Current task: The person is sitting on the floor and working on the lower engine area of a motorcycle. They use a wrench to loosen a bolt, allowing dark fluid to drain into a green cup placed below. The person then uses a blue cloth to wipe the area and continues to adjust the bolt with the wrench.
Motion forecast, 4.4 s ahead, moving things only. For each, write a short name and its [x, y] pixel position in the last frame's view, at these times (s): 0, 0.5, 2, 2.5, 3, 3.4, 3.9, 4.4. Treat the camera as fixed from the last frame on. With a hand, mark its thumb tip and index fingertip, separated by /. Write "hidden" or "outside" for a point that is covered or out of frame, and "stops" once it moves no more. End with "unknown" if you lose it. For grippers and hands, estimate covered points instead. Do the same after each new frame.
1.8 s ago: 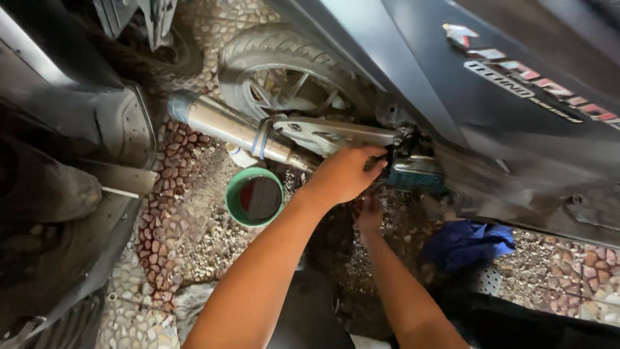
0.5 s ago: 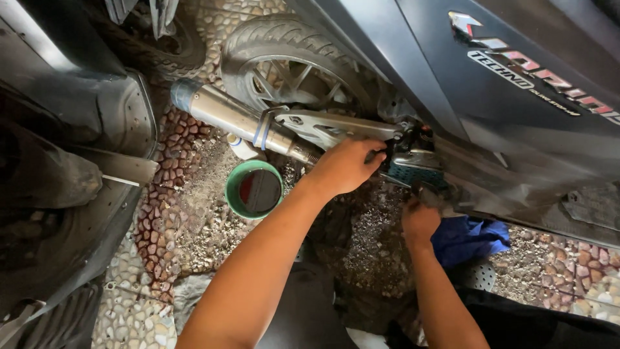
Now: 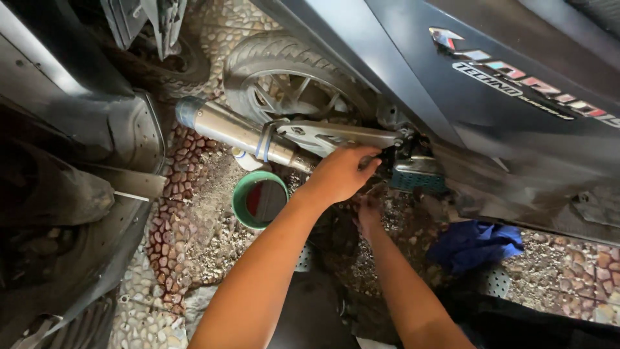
metal wrench: [363, 195] [398, 200] [371, 196] [400, 189] [399, 188] [389, 197] [383, 203] [402, 188]
right hand: [366, 198]/[360, 198] [402, 211]/[402, 204] [365, 204]/[359, 210] [407, 192]/[408, 190] [412, 192]/[412, 186] [388, 202]/[388, 204] [387, 211]/[388, 210] [405, 189]/[409, 189]

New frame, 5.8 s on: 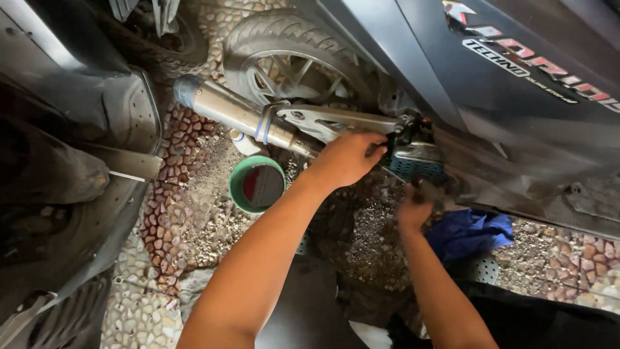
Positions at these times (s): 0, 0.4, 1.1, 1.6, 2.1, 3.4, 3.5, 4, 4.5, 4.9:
metal wrench: [399, 178] [402, 177] [392, 182] [379, 187] [376, 185] [387, 186] [386, 188] [381, 186] [383, 192] [377, 191]
left hand: [385, 151]/[384, 140] [383, 150]/[385, 141] [384, 151]/[384, 139] [379, 150]/[379, 140] [379, 153]/[380, 143] [377, 153]/[375, 142] [374, 154]/[374, 143] [367, 165]/[366, 152] [346, 184]/[350, 176] [351, 187]/[349, 176]
right hand: [408, 184]/[414, 181] [413, 177]/[418, 177] [403, 191]/[401, 190] [374, 191]/[373, 188] [376, 188]/[373, 188] [391, 201]/[394, 192] [388, 202]/[389, 195] [381, 193]/[381, 189] [383, 196]/[380, 192] [378, 193]/[376, 191]

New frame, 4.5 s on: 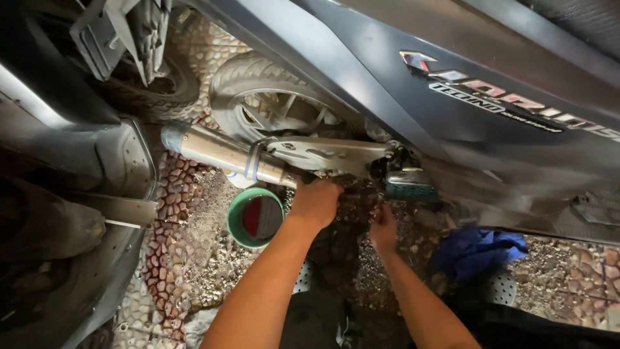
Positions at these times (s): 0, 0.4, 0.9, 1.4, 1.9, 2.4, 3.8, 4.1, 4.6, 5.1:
metal wrench: [378, 205] [372, 204] [373, 203] [398, 201] [378, 204] [370, 201] [393, 200] [389, 204] [355, 217] [373, 200]
left hand: [333, 203]/[338, 195] [339, 206]/[336, 195] [344, 205]/[339, 191] [346, 206]/[341, 187] [347, 204]/[343, 182] stops
right hand: [378, 208]/[375, 205] [372, 207]/[370, 204] [376, 204]/[373, 201] [405, 211]/[407, 206] [382, 214]/[381, 210] [373, 205]/[372, 198] [397, 206]/[402, 213] [392, 211]/[396, 211] [355, 225]/[355, 218] [370, 203]/[373, 198]

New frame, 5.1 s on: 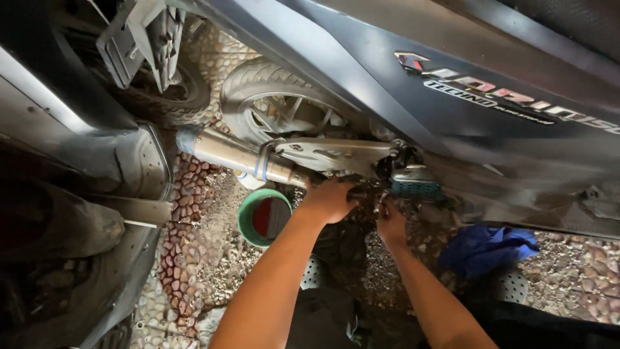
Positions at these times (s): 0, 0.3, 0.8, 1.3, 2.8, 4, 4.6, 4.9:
metal wrench: [382, 202] [386, 201] [404, 209] [381, 207] [380, 205] [395, 201] [381, 202] [382, 203]
right hand: [379, 204]/[382, 199] [385, 201]/[388, 197] [404, 218]/[406, 210] [382, 207]/[382, 203] [382, 211]/[383, 206] [397, 209]/[397, 205] [380, 202]/[380, 198] [378, 201]/[380, 197]

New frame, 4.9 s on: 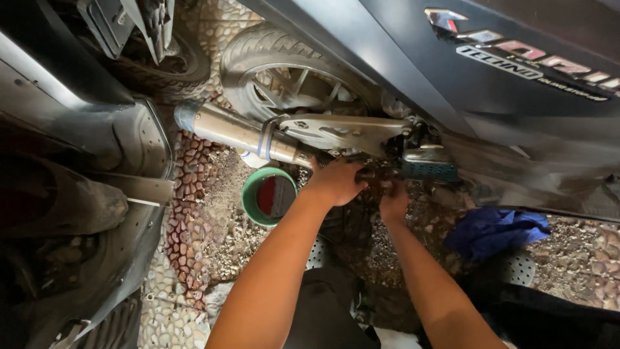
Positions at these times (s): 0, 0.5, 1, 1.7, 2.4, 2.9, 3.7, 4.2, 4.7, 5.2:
metal wrench: [389, 184] [412, 177] [388, 191] [392, 182] [404, 186] [383, 185] [387, 184] [394, 182] [403, 184] [400, 177]
right hand: [386, 182]/[388, 178] [422, 191]/[426, 183] [391, 195]/[389, 192] [393, 184]/[391, 179] [410, 197]/[413, 187] [388, 191]/[385, 188] [389, 183]/[388, 179] [393, 183]/[394, 179] [404, 187]/[408, 186] [411, 194]/[411, 186]

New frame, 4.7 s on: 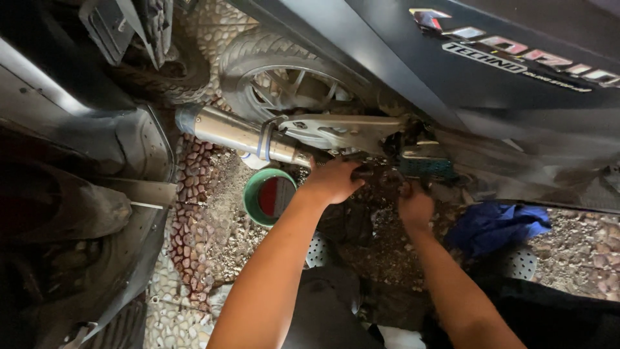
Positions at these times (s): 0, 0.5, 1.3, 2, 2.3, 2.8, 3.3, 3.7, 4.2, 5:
metal wrench: [402, 182] [399, 175] [388, 181] [405, 175] [400, 177] [358, 202] [376, 194] [391, 192] [391, 184] [396, 180]
left hand: [362, 182]/[357, 161] [362, 181]/[357, 161] [361, 181]/[355, 160] [361, 181]/[355, 161] [360, 181]/[355, 162] [361, 181]/[356, 161] [343, 176]/[339, 160] [347, 166]/[331, 157] stops
right hand: [403, 185]/[407, 184] [410, 191]/[410, 183] [389, 185]/[387, 182] [415, 182]/[420, 177] [401, 182]/[402, 179] [372, 207]/[371, 198] [382, 203]/[377, 197] [395, 195]/[393, 192] [393, 185]/[393, 182] [401, 186]/[407, 181]

